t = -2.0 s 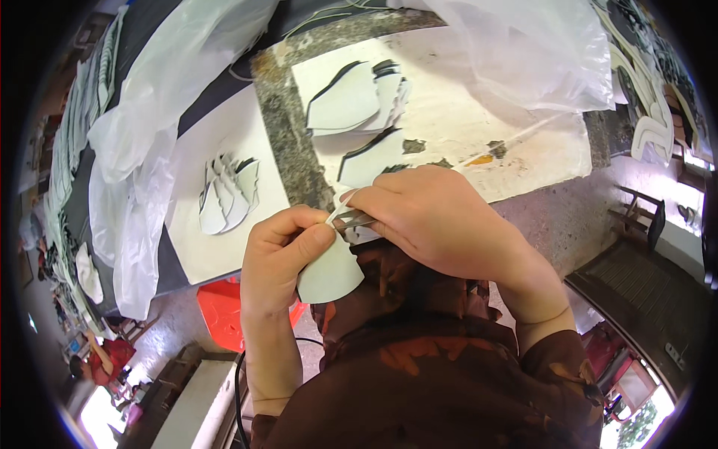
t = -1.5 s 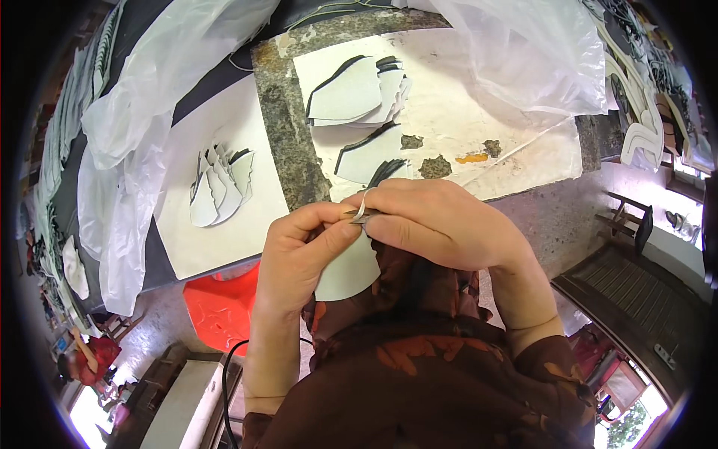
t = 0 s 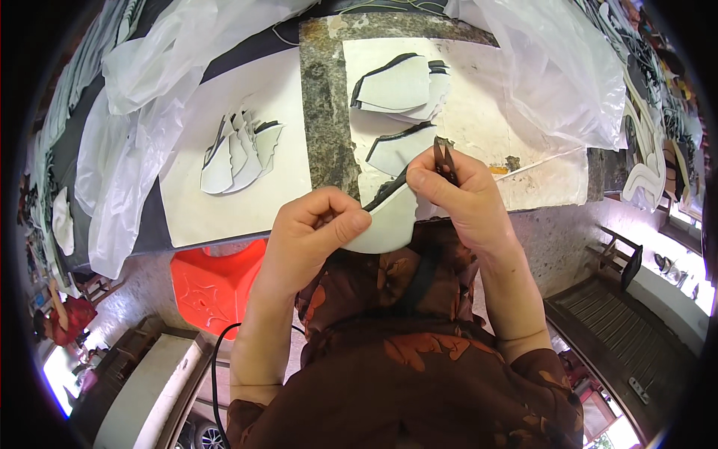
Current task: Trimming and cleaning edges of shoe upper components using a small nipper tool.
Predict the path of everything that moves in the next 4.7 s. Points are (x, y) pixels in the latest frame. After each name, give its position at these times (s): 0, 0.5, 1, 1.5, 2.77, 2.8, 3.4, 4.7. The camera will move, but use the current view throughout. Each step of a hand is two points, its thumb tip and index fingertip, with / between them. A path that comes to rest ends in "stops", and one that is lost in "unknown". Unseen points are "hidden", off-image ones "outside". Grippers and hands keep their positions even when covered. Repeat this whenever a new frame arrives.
small black thread nippers: (444, 162) (438, 165) (407, 210) (391, 274) (412, 190) (411, 191) (411, 189) (417, 180)
grey shoe piece with black edge: (384, 220) (371, 225) (224, 170) (221, 164) stops
thin white reinforcing tape: (536, 164) (536, 164) (512, 173) (491, 196) (513, 192) (512, 192) (512, 193) (523, 179)
left hand: (356, 205)/(362, 217) (346, 202)/(349, 226) (215, 183)/(216, 185) (371, 231)/(379, 207) (378, 225)/(383, 211) (378, 226)/(383, 212) (377, 225)/(381, 210) (381, 220)/(391, 194)
right hand: (410, 174)/(412, 185) (402, 177)/(406, 187) (396, 221)/(384, 211) (398, 281)/(381, 262) (400, 194)/(407, 194) (399, 194)/(407, 194) (403, 193)/(410, 190) (411, 184)/(423, 183)

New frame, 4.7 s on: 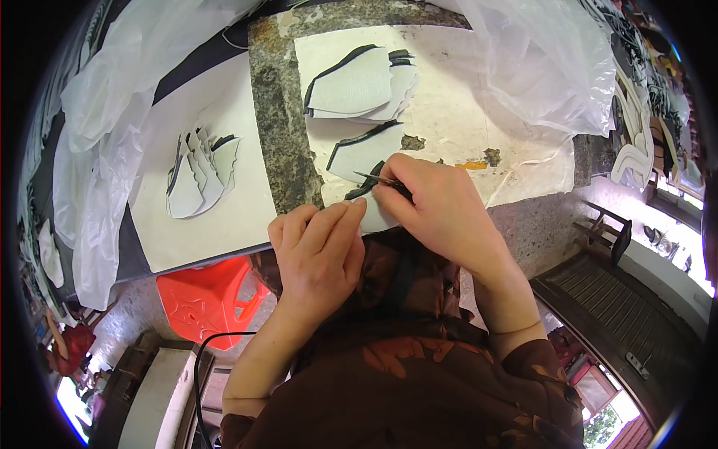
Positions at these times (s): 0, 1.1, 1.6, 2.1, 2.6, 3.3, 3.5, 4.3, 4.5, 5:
small black thread nippers: (388, 183) (410, 153) (415, 149) (412, 154) (429, 161) (436, 190) (423, 174) (411, 204) (404, 203) (421, 184)
grey shoe piece with black edge: (375, 211) (375, 211) (375, 211) (375, 211) (396, 200) (382, 215) (381, 216) (384, 258) (389, 260) (337, 252)
thin white reinforcing tape: (505, 177) (523, 164) (528, 160) (525, 165) (524, 164) (526, 173) (518, 164) (517, 165) (521, 168) (517, 174)
left hand: (353, 229)/(360, 201) (358, 233)/(375, 193) (358, 230)/(383, 183) (364, 229)/(389, 181) (380, 222)/(366, 183) (378, 220)/(375, 187) (384, 206)/(376, 193) (384, 203)/(390, 194) (388, 203)/(395, 195) (338, 204)/(348, 196)
right hand: (381, 189)/(395, 185) (397, 161)/(413, 155) (403, 157)/(425, 154) (401, 160)/(417, 157) (411, 186)/(411, 164) (406, 201)/(406, 197) (397, 187)/(391, 184) (412, 214)/(390, 180) (412, 210)/(389, 184) (425, 197)/(401, 176)

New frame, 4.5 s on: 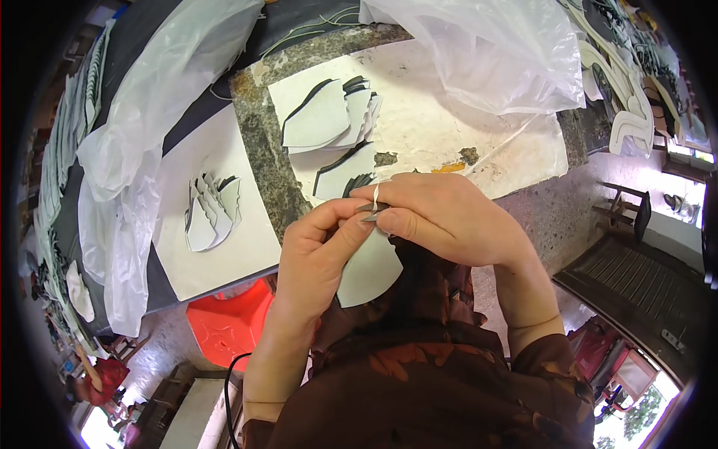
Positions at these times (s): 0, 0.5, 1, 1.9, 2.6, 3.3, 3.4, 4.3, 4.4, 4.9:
small black thread nippers: (377, 214) (389, 195) (394, 247) (402, 234) (363, 204) (362, 203) (362, 203) (365, 195) (368, 190) (377, 178)
grey shoe piece with black edge: (368, 267) (330, 263) (279, 253) (208, 235) stops
thin white reinforcing tape: (485, 159) (483, 167) (482, 174) (474, 181) (474, 160) (473, 163) (473, 163) (470, 150) (471, 150) (479, 136)
left hand: (365, 217)/(373, 208) (323, 223)/(333, 215) (236, 228)/(231, 185) (355, 259)/(351, 255) unknown
right hand: (381, 220)/(364, 199) (391, 206)/(372, 190) (392, 247)/(367, 236) (375, 250)/(376, 240) (354, 211)/(361, 209) (355, 211)/(361, 204) (355, 211)/(361, 204) (367, 200)/(376, 190) (370, 197)/(377, 186) (375, 187)/(383, 175)

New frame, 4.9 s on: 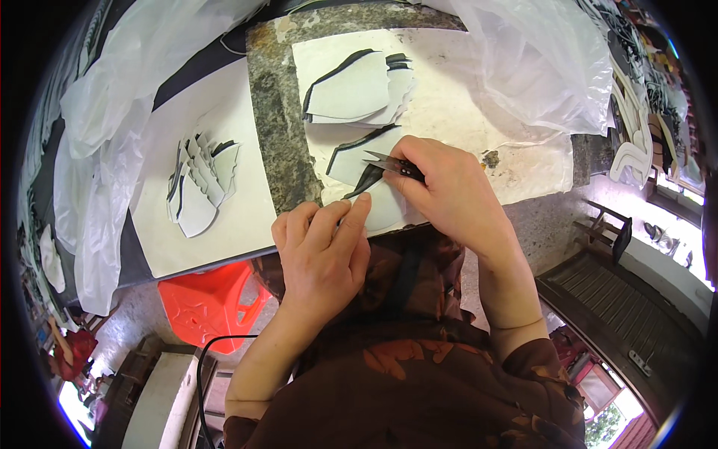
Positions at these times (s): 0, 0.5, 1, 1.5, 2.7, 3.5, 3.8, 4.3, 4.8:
small black thread nippers: (397, 166) (404, 155) (408, 152) (406, 158) (412, 183) (452, 179) (443, 198) (412, 186) (399, 187)
grey shoe piece with black edge: (379, 205) (379, 205) (379, 205) (379, 205) (369, 208) (385, 210) (353, 219) (373, 243) (378, 243)
thin white reinforcing tape: (510, 144) (517, 142) (518, 148) (522, 150) (511, 161) (534, 163) (522, 146) (519, 147) (525, 144)
left hand: (355, 231)/(364, 199) (357, 232)/(377, 192) (360, 230)/(382, 183) (364, 229)/(387, 176) (378, 225)/(374, 172) (385, 225)/(374, 171) (368, 195)/(373, 188) (383, 216)/(393, 189) (385, 213)/(395, 190)
right hand: (394, 175)/(404, 164) (398, 165)/(409, 154) (401, 161)/(411, 151) (401, 165)/(412, 154) (404, 189)/(407, 172) (423, 184)/(430, 173) (443, 203)/(418, 189) (422, 193)/(407, 171) (415, 193)/(397, 186)

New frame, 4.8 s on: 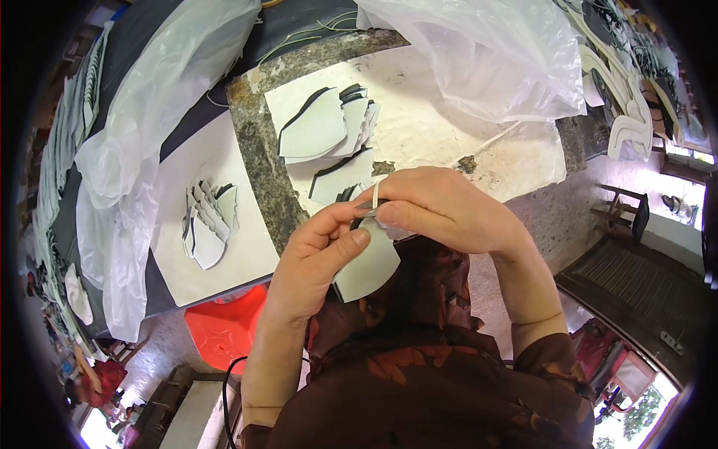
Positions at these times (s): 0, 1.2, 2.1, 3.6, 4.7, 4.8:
small black thread nippers: (370, 209) (396, 196) (361, 303) (363, 210) (355, 206) (352, 204)
grey shoe piece with black edge: (366, 260) (267, 232) (205, 237) stops
thin white reinforcing tape: (487, 145) (462, 164) (469, 193) (464, 170) (464, 158) (464, 157)
left hand: (364, 233)/(372, 211) (248, 251)/(239, 222) (344, 259)/(348, 256) (356, 270)/(350, 249) (352, 258)/(347, 237) (352, 257)/(347, 235)
right hand: (380, 212)/(372, 207) (375, 208)/(367, 214) (373, 299)/(347, 293) (358, 221)/(368, 212) (353, 215)/(361, 202) (351, 215)/(360, 202)

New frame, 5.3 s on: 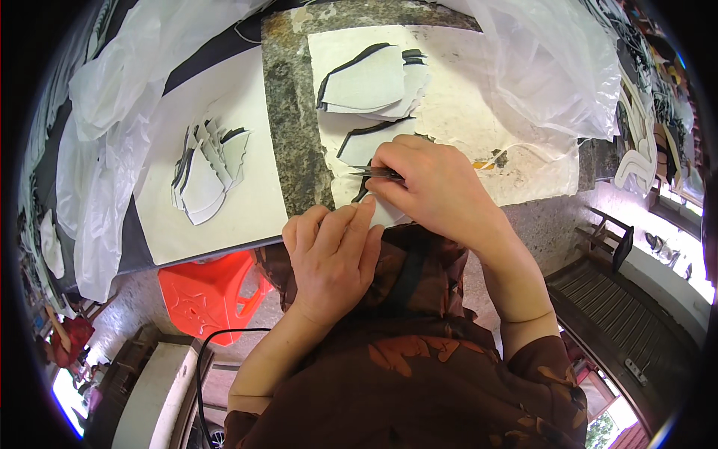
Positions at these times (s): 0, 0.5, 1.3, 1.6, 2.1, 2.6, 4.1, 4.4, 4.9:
small black thread nippers: (379, 174) (390, 175) (385, 168) (385, 171) (388, 159) (399, 145) (398, 146) (400, 147) (418, 161)
thin white reinforcing tape: (510, 148) (511, 139) (515, 139) (513, 138) (517, 137) (524, 137) (522, 129) (526, 137) (527, 135)
left hand: (373, 228)/(370, 200) (373, 219)/(372, 200) (373, 217)/(376, 194) (373, 218)/(375, 193) (373, 218)/(381, 186) (370, 217)/(382, 175) (369, 222)/(378, 176) (369, 221)/(380, 174) (370, 216)/(365, 183)
right hand: (378, 182)/(386, 170) (393, 182)/(398, 169) (388, 175)/(394, 162) (393, 175)/(395, 161) (384, 169)/(395, 157) (395, 154)/(403, 139) (410, 149)/(406, 134) (404, 154)/(411, 143) (413, 175)/(408, 149)

